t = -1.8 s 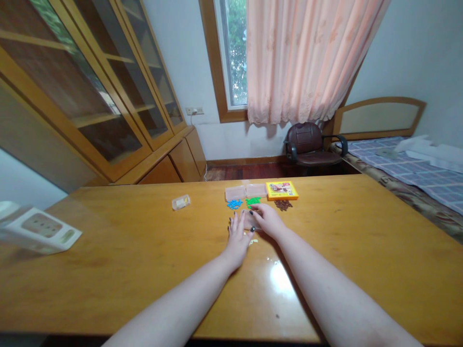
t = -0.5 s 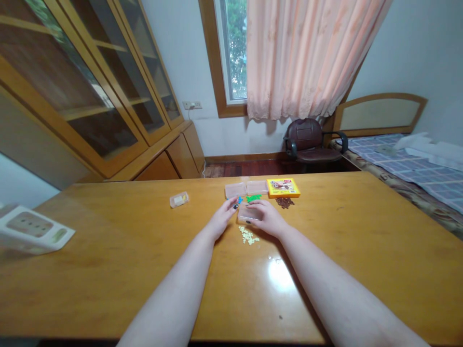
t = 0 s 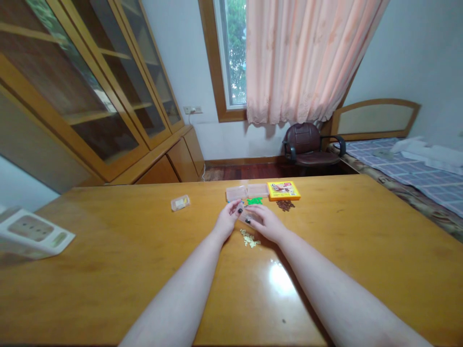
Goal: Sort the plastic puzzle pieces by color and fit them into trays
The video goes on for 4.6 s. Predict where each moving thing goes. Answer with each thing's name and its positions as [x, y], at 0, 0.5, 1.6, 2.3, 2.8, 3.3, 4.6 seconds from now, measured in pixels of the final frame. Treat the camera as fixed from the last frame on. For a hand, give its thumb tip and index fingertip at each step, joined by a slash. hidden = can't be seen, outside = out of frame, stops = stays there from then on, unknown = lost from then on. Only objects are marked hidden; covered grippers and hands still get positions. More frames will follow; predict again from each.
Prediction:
clear hinged plastic case: [247, 214] [247, 213] [247, 213] [250, 213] [254, 218] [258, 218] [250, 217]
left hand: [243, 209]/[242, 201] [246, 211]/[243, 202] [249, 214]/[245, 203] [249, 217]/[244, 198] [245, 217]/[246, 198] [248, 222]/[251, 202] [243, 217]/[240, 210]
right hand: [249, 221]/[244, 210] [252, 218]/[245, 209] [254, 215]/[246, 209] [259, 210]/[251, 205] [272, 197]/[265, 198] [273, 195]/[271, 197] [263, 204]/[262, 202]

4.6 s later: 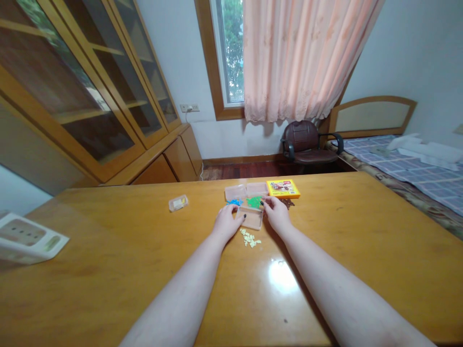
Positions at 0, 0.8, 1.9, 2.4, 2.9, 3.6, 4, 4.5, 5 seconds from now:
left hand: [242, 216]/[240, 209] [236, 212]/[234, 206] [240, 220]/[238, 227] [241, 216]/[241, 220] [243, 219]/[243, 220] [243, 220]/[242, 225] [244, 219]/[242, 224] [243, 218]/[243, 215] [240, 228]/[240, 227]
right hand: [263, 203]/[262, 201] [262, 206]/[259, 199] [244, 242]/[240, 242] [245, 243]/[237, 247] [252, 248]/[260, 256] [259, 215]/[265, 227] [264, 209]/[267, 219] [259, 226]/[265, 229] [262, 231]/[264, 234]

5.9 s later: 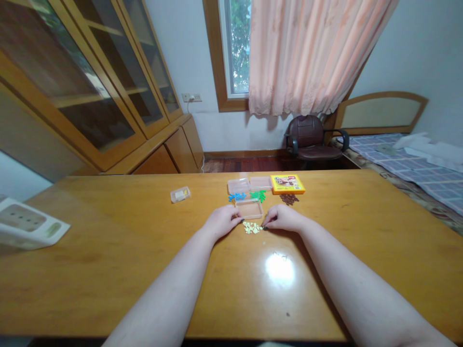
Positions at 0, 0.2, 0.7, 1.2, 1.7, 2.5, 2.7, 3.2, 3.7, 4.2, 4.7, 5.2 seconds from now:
left hand: [242, 219]/[240, 221] [242, 220]/[240, 222] [242, 220]/[241, 221] [240, 224]/[241, 225] [241, 225]/[242, 227] [241, 215]/[241, 215] [239, 211]/[240, 211] [243, 223]/[246, 224] [241, 226]/[243, 228] [240, 225]/[241, 227] [241, 221]/[242, 223] [242, 218]/[244, 218]
right hand: [266, 228]/[262, 227] [265, 227]/[262, 227] [264, 209]/[263, 209] [262, 223]/[262, 225] [259, 225]/[256, 227] [261, 217]/[259, 219] [262, 225]/[260, 226] [264, 227]/[260, 229] [263, 219]/[261, 221] [264, 226]/[260, 228] [264, 214]/[263, 216] [264, 225]/[261, 227]

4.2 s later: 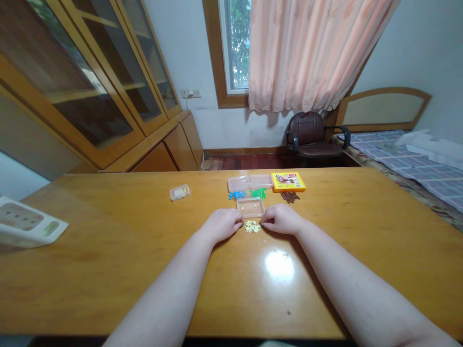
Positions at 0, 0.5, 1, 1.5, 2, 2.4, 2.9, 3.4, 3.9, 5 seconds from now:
left hand: [240, 224]/[242, 225] [242, 219]/[242, 221] [242, 216]/[244, 216] [243, 225]/[245, 225] [244, 224]/[243, 225] [241, 212]/[243, 211] [243, 225]/[245, 226] stops
right hand: [264, 224]/[261, 226] [264, 213]/[264, 214] [265, 224]/[262, 225] [264, 221]/[265, 224] [267, 222]/[264, 224] [265, 219]/[265, 221] [269, 223]/[268, 222] [269, 222]/[265, 224] [264, 211]/[260, 210] [256, 232]/[252, 233]

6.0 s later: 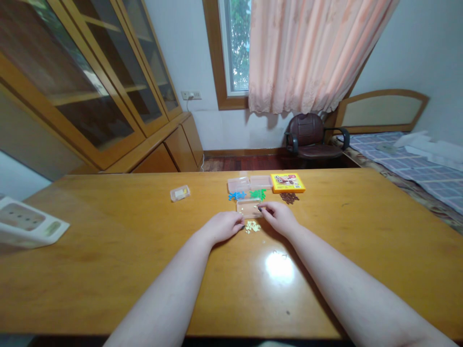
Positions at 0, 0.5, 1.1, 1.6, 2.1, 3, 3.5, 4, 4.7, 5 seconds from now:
left hand: [243, 225]/[241, 228] [242, 222]/[244, 221] [245, 232]/[246, 233] [245, 231]/[244, 233] [241, 216]/[242, 217] [243, 225]/[243, 227] [244, 217]/[247, 218] [246, 223]/[249, 223] [244, 225]/[244, 226] [244, 225]/[244, 227]
right hand: [262, 211]/[258, 209] [264, 231]/[263, 231] [263, 231]/[260, 232] [262, 231]/[259, 233] [260, 221]/[259, 223] [260, 226]/[255, 227] [259, 226]/[255, 227] [259, 226]/[257, 228] [261, 218]/[258, 218] [262, 211]/[258, 209]

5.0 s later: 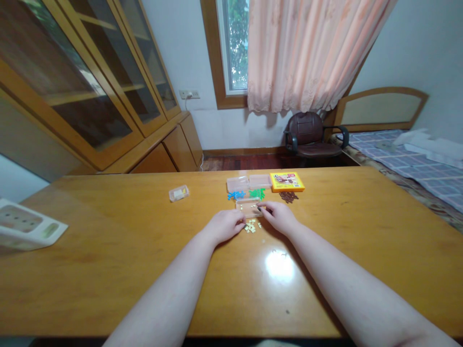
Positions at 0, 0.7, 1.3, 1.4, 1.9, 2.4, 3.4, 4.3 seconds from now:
right hand: [262, 210]/[258, 208] [258, 225]/[253, 226] [260, 212]/[257, 211] [261, 212]/[258, 209] [261, 217]/[265, 222] [263, 224]/[264, 228] [262, 226]/[258, 228] [259, 226]/[255, 228]

